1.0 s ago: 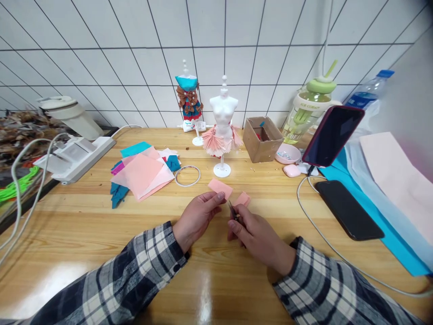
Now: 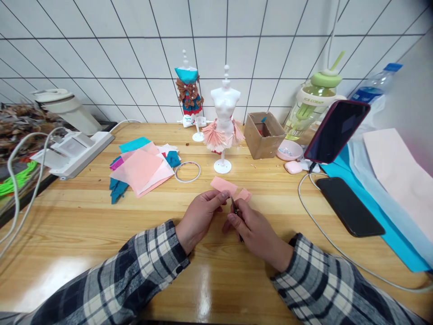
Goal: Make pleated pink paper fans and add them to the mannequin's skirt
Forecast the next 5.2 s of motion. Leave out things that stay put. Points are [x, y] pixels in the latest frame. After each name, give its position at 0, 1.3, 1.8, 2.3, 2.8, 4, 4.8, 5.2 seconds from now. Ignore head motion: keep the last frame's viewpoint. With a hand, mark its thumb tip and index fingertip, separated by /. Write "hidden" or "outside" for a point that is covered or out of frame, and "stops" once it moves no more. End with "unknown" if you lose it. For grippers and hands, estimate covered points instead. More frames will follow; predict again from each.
pink paper piece with scalloped edge: [224, 186] [227, 191] [227, 192] [227, 193] [228, 193] [230, 192] [224, 186] [226, 188]
black thread snips: [235, 210] [237, 208] [237, 209] [236, 210] [237, 210] [254, 203] [234, 208] [235, 208]
left hand: [229, 193]/[229, 202] [231, 199]/[230, 205] [232, 201]/[227, 208] [233, 202]/[227, 210] [233, 203]/[229, 210] [236, 201]/[234, 204] [229, 194]/[228, 202] [233, 196]/[231, 203]
right hand: [228, 214]/[232, 218] [240, 208]/[242, 223] [238, 209]/[245, 224] [238, 211]/[247, 225] [238, 210]/[248, 225] [237, 206]/[238, 208] [234, 212]/[232, 219] [233, 213]/[231, 216]

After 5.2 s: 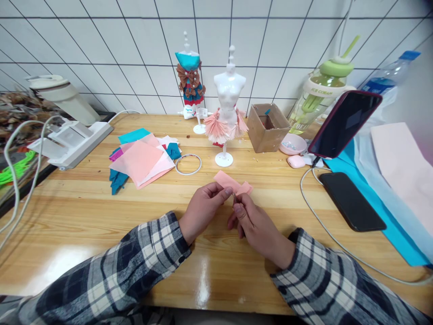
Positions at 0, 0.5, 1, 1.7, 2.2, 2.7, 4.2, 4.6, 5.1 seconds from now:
left hand: [234, 188]/[232, 196] [234, 189]/[232, 196] [229, 187]/[228, 191] [233, 194]/[231, 198] [233, 196]/[234, 197] [232, 191]/[231, 195] [230, 193]/[230, 194] [232, 197]/[233, 195] [232, 197]/[234, 196]
right hand: [234, 205]/[232, 209] [235, 205]/[233, 210] [239, 204]/[237, 214] [240, 202]/[242, 215] [239, 203]/[242, 216] [238, 204]/[238, 213] [241, 202]/[240, 214] [240, 202]/[242, 215] [240, 202]/[243, 216]

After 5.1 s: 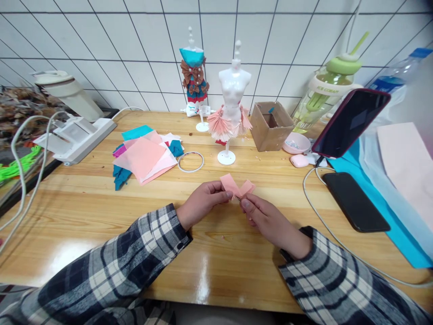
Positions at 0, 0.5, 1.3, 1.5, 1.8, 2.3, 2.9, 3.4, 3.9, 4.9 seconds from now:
black thread snips: [241, 200] [241, 199] [257, 197] [258, 197] [239, 198] stops
left hand: [234, 195]/[236, 194] [232, 189]/[233, 189] [243, 201]/[245, 197] [239, 196]/[240, 196] [234, 188]/[236, 189] [236, 191]/[240, 194] [233, 189]/[234, 189] [233, 190]/[233, 190] [234, 195]/[236, 195] [233, 189]/[233, 189]
right hand: [242, 200]/[245, 214] [242, 203]/[244, 210] [244, 200]/[243, 202] [246, 196]/[243, 197] [242, 202]/[237, 208] [238, 204]/[235, 208] [243, 201]/[240, 210] stops

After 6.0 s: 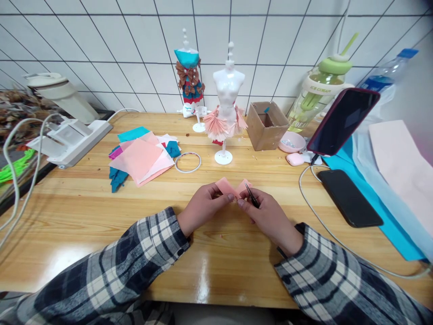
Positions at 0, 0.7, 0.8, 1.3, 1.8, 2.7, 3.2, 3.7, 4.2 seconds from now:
pink paper piece with scalloped edge: [227, 188] [222, 181] [223, 183] [225, 185] [224, 184] [218, 182] [222, 188] stops
black thread snips: [252, 196] [238, 202] stops
left hand: [237, 196]/[238, 198] [231, 189]/[233, 191] [233, 191]/[236, 194] [235, 193]/[239, 199] [235, 192]/[236, 197] [230, 188]/[228, 192] [233, 199]/[231, 202] [233, 199]/[232, 202] [235, 201]/[234, 205]
right hand: [237, 200]/[237, 201] [233, 206]/[233, 207] [233, 207]/[233, 206] [233, 207]/[232, 206] [235, 206]/[234, 207] [238, 202]/[237, 208] [241, 197]/[244, 211] stops

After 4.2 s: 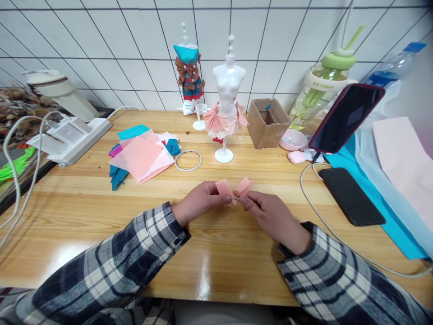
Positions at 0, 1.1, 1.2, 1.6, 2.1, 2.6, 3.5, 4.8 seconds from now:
pink paper piece with scalloped edge: [224, 188] [203, 170] [203, 170] [201, 171] [203, 172] [205, 172] [203, 174] [213, 172]
black thread snips: [238, 198] [257, 181] stops
left hand: [235, 199]/[234, 203] [215, 174]/[212, 178] [214, 173]/[211, 178] [212, 173]/[210, 177] [214, 175]/[211, 179] [214, 176]/[212, 180] [214, 179]/[206, 185] [222, 176]/[217, 167]
right hand: [240, 197]/[244, 210] [228, 237]/[220, 207] [227, 246]/[218, 216] [244, 251]/[233, 228] [224, 242]/[216, 239] [235, 234]/[228, 237] [277, 102]/[273, 105] [251, 180]/[253, 183]

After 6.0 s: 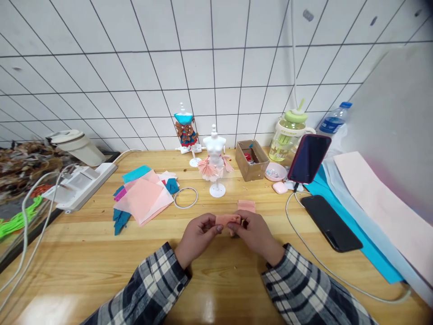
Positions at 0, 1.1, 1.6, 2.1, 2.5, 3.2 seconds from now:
pink paper piece with scalloped edge: [227, 220] [221, 230] [221, 227] [219, 228] [203, 231] [213, 237]
black thread snips: [233, 234] [233, 234] [233, 234] [233, 234] [239, 257] [234, 271]
left hand: [223, 226]/[219, 229] [223, 228]/[219, 228] [224, 236]/[219, 236] [220, 231]/[217, 234] [209, 229]/[210, 227] [214, 241]/[220, 224]
right hand: [229, 223]/[229, 224] [231, 225]/[229, 204] [236, 219]/[228, 207] [237, 218]/[231, 207] [240, 238]/[242, 229] [230, 229]/[232, 232]

